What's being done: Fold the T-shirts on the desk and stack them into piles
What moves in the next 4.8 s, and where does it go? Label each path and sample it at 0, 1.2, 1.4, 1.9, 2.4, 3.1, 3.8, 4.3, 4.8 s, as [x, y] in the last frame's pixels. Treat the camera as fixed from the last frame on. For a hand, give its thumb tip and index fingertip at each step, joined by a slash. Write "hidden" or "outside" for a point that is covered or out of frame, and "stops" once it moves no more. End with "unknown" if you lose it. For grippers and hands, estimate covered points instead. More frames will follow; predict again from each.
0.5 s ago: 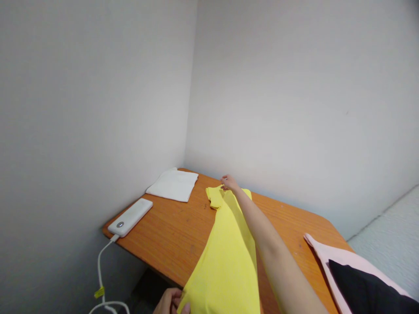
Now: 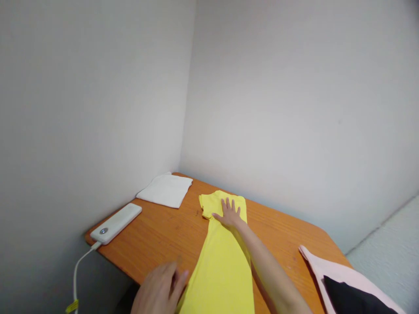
yellow T-shirt: [224, 257] [229, 247] [239, 242] [236, 259] outside outside outside outside outside
left hand: [184, 271]/[180, 285] [225, 199]/[222, 198] [232, 211]/[231, 208] [236, 230]/[236, 218] [235, 231]/[236, 217] [236, 243]/[237, 231] outside/[223, 313] outside [229, 257]/[223, 251]
right hand: [213, 213]/[223, 199] [210, 220]/[220, 210] [202, 244]/[214, 225] [225, 206]/[216, 209] [214, 210]/[219, 204] [236, 280]/[246, 255] outside outside outside

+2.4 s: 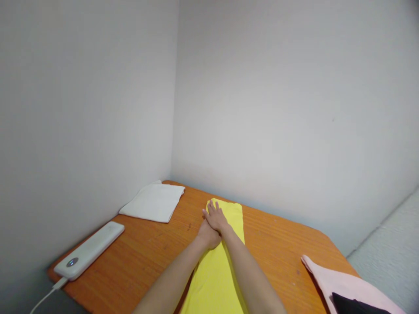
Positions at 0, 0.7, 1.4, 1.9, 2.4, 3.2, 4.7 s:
yellow T-shirt: [216, 266] [216, 266] [216, 266] [216, 266] [236, 300] outside outside
left hand: [224, 231]/[226, 216] [225, 245]/[226, 232] outside outside [214, 266]/[209, 258] [283, 305]/[265, 302] [305, 284]/[293, 258]
right hand: [203, 210]/[209, 203] [223, 284]/[235, 256] outside outside outside outside outside/[401, 285]

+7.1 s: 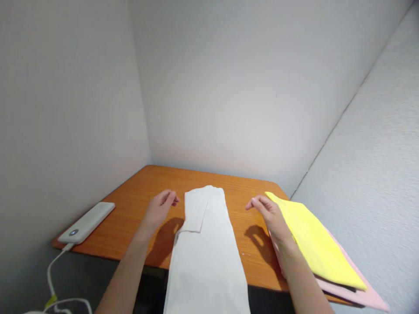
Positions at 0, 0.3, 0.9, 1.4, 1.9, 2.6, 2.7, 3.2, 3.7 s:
white T-shirt: [206, 249] [205, 236] [199, 235] [205, 275] [221, 299] [207, 210] [203, 213] [205, 219] [205, 219]
left hand: [174, 196]/[176, 205] [193, 195]/[190, 198] [198, 197]/[191, 204] [175, 199]/[171, 205] [72, 130]/[79, 133] [160, 143]/[158, 144] [177, 163]/[178, 162] [188, 186]/[186, 181] [191, 185]/[192, 179]
right hand: [252, 202]/[250, 210] [214, 199]/[213, 203] [189, 192]/[195, 200] [228, 204]/[227, 206] [363, 166]/[346, 165] [258, 163]/[258, 165] [238, 178]/[239, 176] [222, 189]/[227, 184] [223, 186]/[226, 181]

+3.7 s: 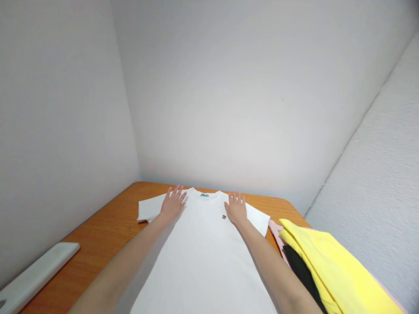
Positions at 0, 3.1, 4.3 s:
white T-shirt: [203, 253] [203, 253] [156, 275]
left hand: [185, 204]/[187, 195] outside [137, 217]/[132, 215]
right hand: [225, 204]/[229, 196] [153, 224]/[161, 211] [145, 235]/[166, 216]

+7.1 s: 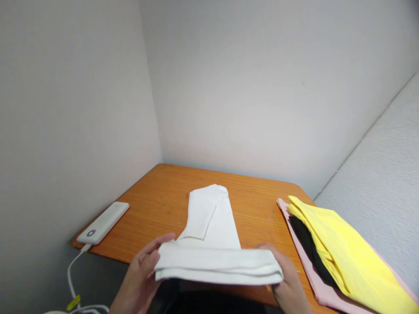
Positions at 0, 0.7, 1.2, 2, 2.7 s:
white T-shirt: [213, 240] [211, 219] [214, 212] [228, 261] [400, 244]
right hand: [259, 260]/[257, 271] [230, 205]/[235, 206] [233, 185]/[235, 184] [247, 251]/[259, 235] outside

